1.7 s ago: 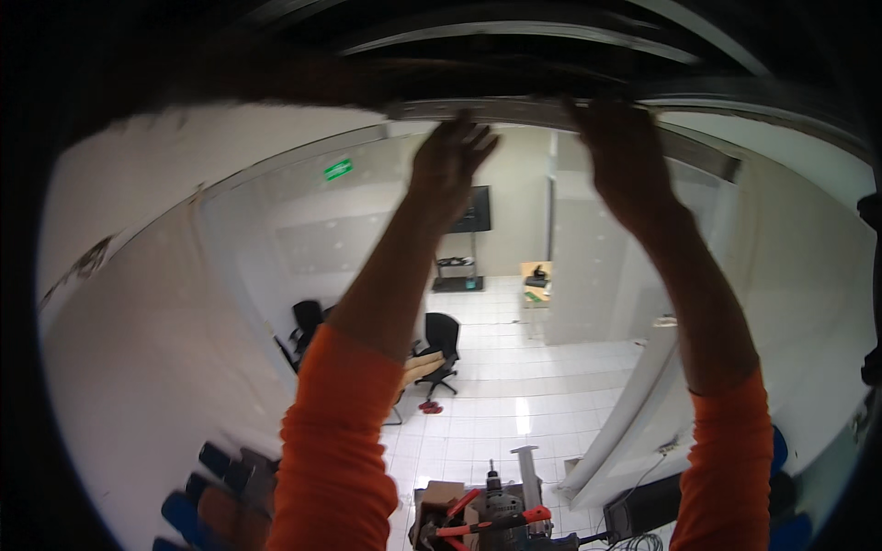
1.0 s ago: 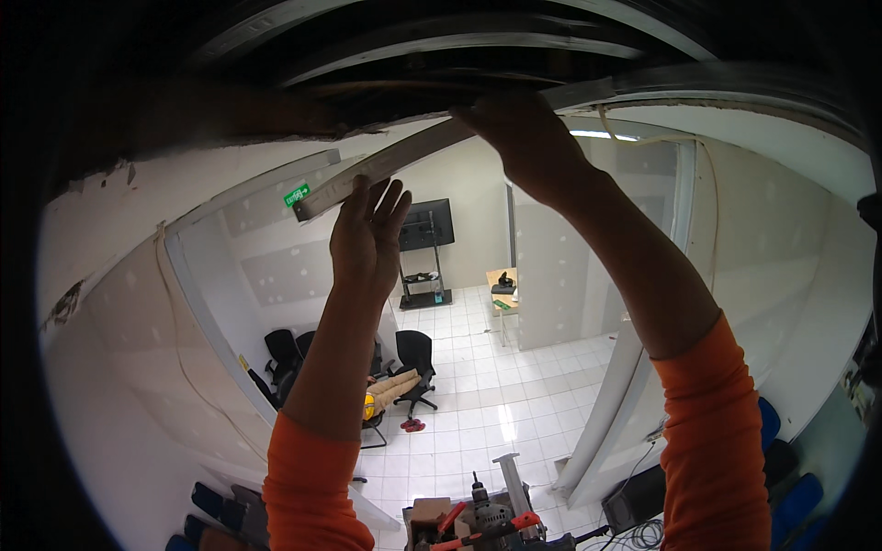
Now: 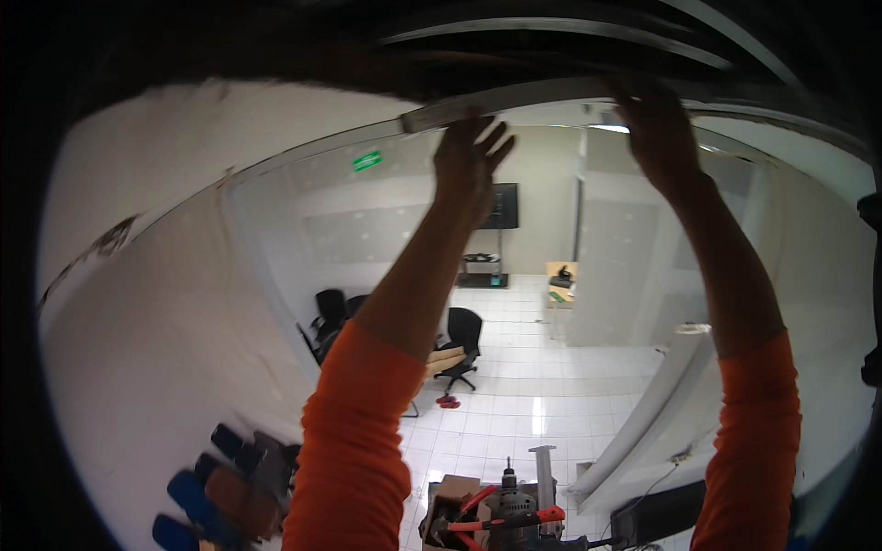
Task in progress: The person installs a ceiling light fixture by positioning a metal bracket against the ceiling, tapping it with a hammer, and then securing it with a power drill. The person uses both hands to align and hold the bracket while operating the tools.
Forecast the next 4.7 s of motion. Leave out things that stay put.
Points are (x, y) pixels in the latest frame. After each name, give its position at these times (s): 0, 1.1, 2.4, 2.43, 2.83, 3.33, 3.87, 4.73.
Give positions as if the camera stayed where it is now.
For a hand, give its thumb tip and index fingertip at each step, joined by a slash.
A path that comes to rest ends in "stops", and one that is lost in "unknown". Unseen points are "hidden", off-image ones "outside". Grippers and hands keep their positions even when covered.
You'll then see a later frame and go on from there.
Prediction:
short silver metal channel bracket: (537, 94) (535, 69) (534, 67) (534, 67) (537, 67) (540, 71) (538, 68) (522, 65)
left hand: (472, 113)/(475, 109) (484, 79)/(495, 77) (484, 67)/(498, 76) (483, 67)/(498, 76) (485, 68)/(503, 80) (488, 67)/(502, 80) (506, 83)/(502, 86) (463, 93)/(410, 90)
right hand: (628, 105)/(604, 75) (613, 80)/(602, 86) (605, 72)/(582, 75) (605, 72)/(582, 75) (605, 73)/(584, 75) (601, 78)/(584, 78) (593, 77)/(585, 81) (574, 73)/(581, 68)

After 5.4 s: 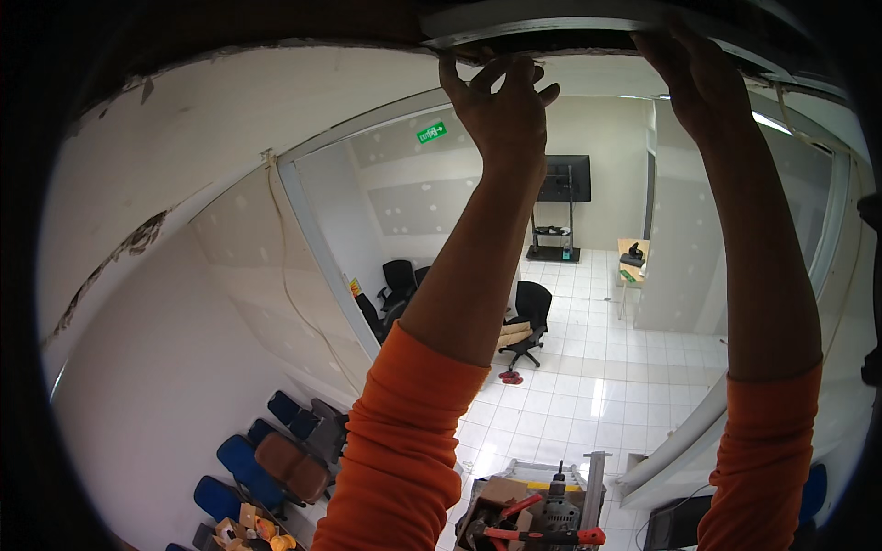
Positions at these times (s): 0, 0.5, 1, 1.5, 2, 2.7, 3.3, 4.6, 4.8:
short silver metal channel bracket: (593, 15) (594, 17) (595, 17) (592, 18) (588, 16) (600, 26) (593, 26) (530, 36) (530, 36)
left hand: (530, 62)/(452, 55) (524, 55)/(456, 51) (540, 74)/(460, 59) (506, 39)/(507, 61) (486, 29)/(526, 39) (497, 35)/(532, 46) (504, 31)/(537, 44) (542, 322)/(532, 287) (471, 311)/(465, 280)
right hand: (670, 15)/(667, 26) (669, 18)/(663, 25) (658, 25)/(655, 18) (660, 22)/(654, 22) (640, 40)/(655, 23) (652, 44)/(662, 31) (660, 30)/(663, 30) (722, 205)/(716, 192) (720, 264)/(718, 257)

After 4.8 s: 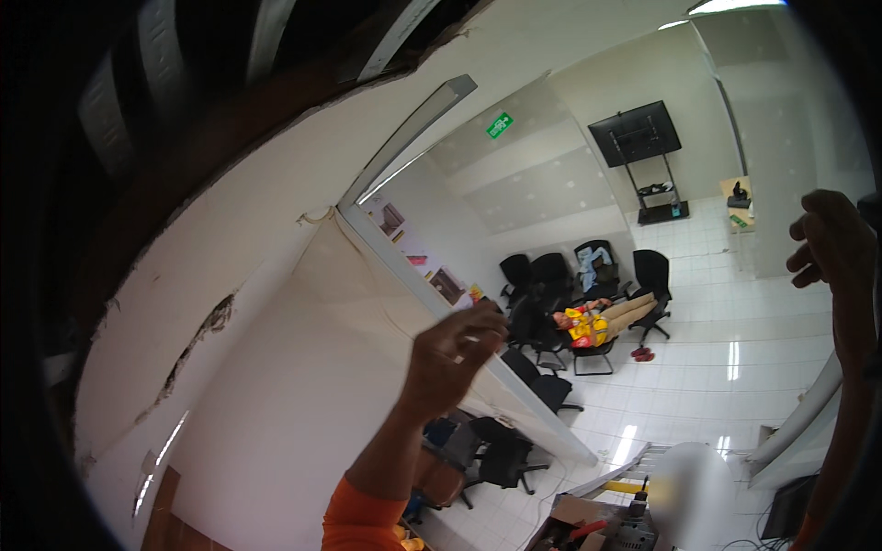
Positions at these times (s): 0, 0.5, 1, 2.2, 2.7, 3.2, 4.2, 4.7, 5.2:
short silver metal channel bracket: (416, 17) (416, 17) (395, 46) (357, 74) (358, 79) (364, 83) (385, 71) (387, 82) (367, 85)
left hand: (496, 337)/(491, 302) (365, 95)/(333, 50) (431, 27)/(386, 19) (416, 21)/(389, 14) outside/(396, 9) (452, 11)/(398, 25) outside outside/(410, 3) outside/(417, 18)
right hand: (803, 213)/(801, 197) (700, 232)/(692, 235) (673, 248)/(676, 246) (529, 145)/(530, 147) (379, 86)/(385, 93) (375, 92)/(378, 77) (383, 82)/(398, 69) (396, 94)/(409, 81) (382, 87)/(395, 89)

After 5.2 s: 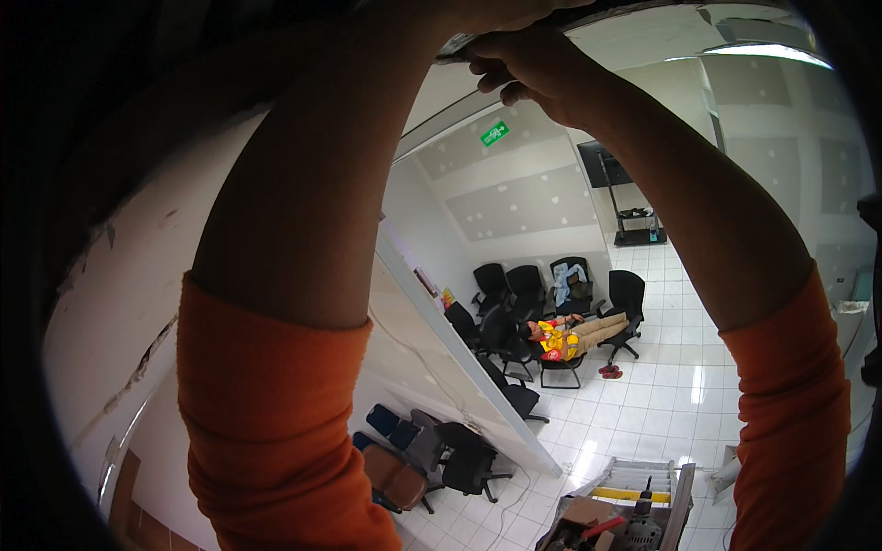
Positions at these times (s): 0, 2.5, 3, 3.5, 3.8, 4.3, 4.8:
short silver metal channel bracket: (462, 43) hidden (501, 21) outside outside outside outside
claw hammer with red and black handle: hidden outside outside (660, 486) (744, 126) (533, 7) outside
right hand: (468, 51)/(474, 58) (672, 445)/(676, 429) outside (671, 510)/(663, 485) (775, 207)/(756, 146) (604, 40)/(553, 1) (603, 30)/outside

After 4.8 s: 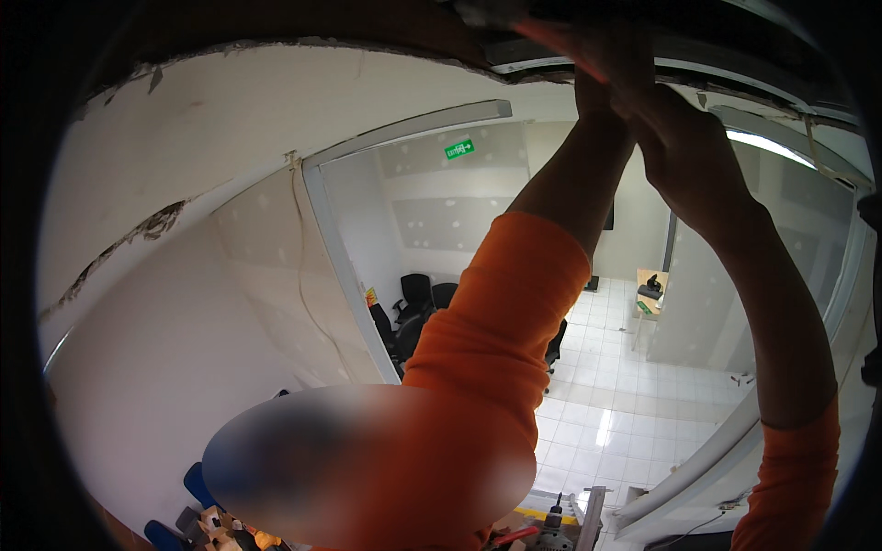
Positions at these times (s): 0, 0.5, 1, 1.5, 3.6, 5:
claw hammer with red and black handle: (586, 58) (589, 88) (694, 123) (822, 147) (830, 146) (832, 121)
left hand: (645, 52)/(633, 19) (639, 54)/(625, 28) (628, 72)/(624, 40) (633, 72)/(633, 27) (653, 81)/(635, 41) (657, 85)/(638, 35)
right hand: (620, 109)/(595, 69) (613, 124)/(591, 84) (708, 200)/(710, 130) (812, 188)/(827, 153) (834, 180)/(835, 141) (827, 110)/(821, 90)

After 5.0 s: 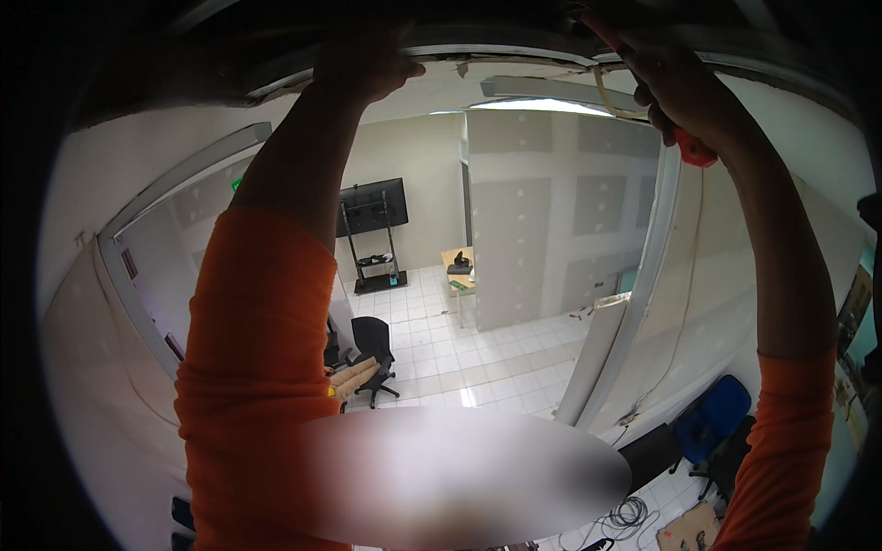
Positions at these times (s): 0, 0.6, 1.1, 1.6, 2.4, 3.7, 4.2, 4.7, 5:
claw hammer with red and black handle: (631, 62) (635, 127) (647, 101) (617, 98) (585, 89) (341, 48) (363, 68) (572, 91) (566, 86)
left hand: (417, 70)/(401, 23) (414, 66)/(396, 30) (413, 70)/(395, 35) (417, 65)/(397, 36) (418, 72)/(395, 41) (415, 42)/(406, 24) (405, 51)/(399, 35) (411, 67)/(402, 32) (411, 66)/(405, 30)
right hand: (626, 53)/(621, 37) (666, 146)/(641, 115) (648, 144)/(657, 103) (615, 137)/(625, 107) (594, 129)/(596, 96) (389, 76)/(357, 40) (406, 102)/(380, 58) (579, 128)/(590, 92) (569, 129)/(578, 93)

